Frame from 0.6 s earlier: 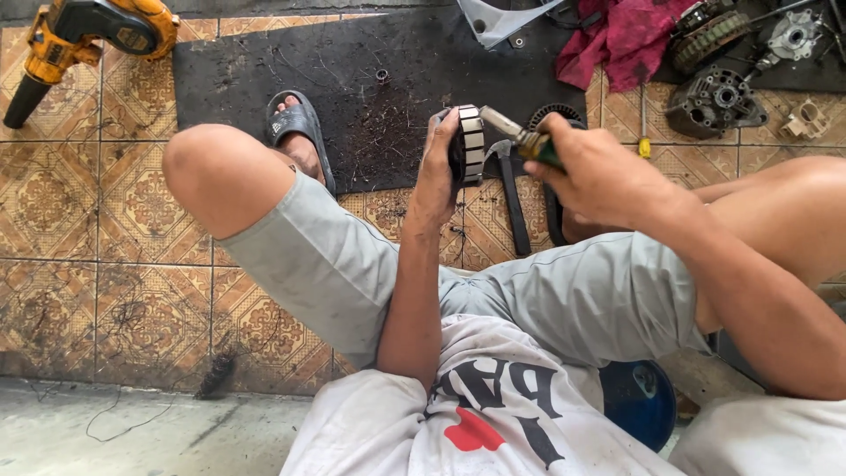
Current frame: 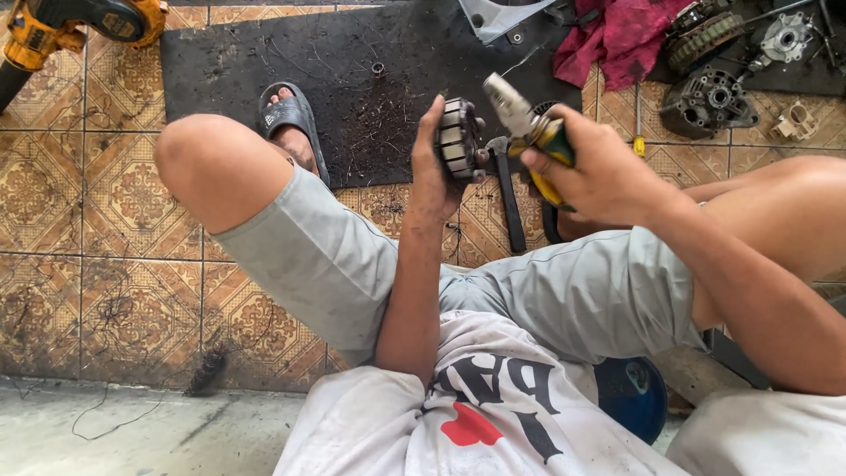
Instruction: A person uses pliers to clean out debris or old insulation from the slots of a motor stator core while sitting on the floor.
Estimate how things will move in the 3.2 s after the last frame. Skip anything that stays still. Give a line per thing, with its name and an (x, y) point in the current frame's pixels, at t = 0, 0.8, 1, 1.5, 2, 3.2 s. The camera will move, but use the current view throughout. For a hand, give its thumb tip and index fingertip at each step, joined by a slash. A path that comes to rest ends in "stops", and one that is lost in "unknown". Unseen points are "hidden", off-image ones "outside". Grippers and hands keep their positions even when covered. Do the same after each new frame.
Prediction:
round metal motor stator core: (460, 139) (484, 148) (468, 138) (461, 128) (458, 123) (475, 152)
pliers with green and yellow handles: (535, 135) (585, 83) (552, 120) (528, 140) (529, 142) (642, 48)
left hand: (437, 99)/(473, 105) (483, 114)/(485, 123) (456, 103)/(463, 111) (468, 105)/(440, 97) (472, 108)/(442, 93) (489, 152)/(495, 125)
right hand: (526, 160)/(540, 139) (568, 104)/(589, 86) (551, 150)/(566, 138) (529, 167)/(540, 137) (529, 167)/(537, 137) (606, 47)/(639, 40)

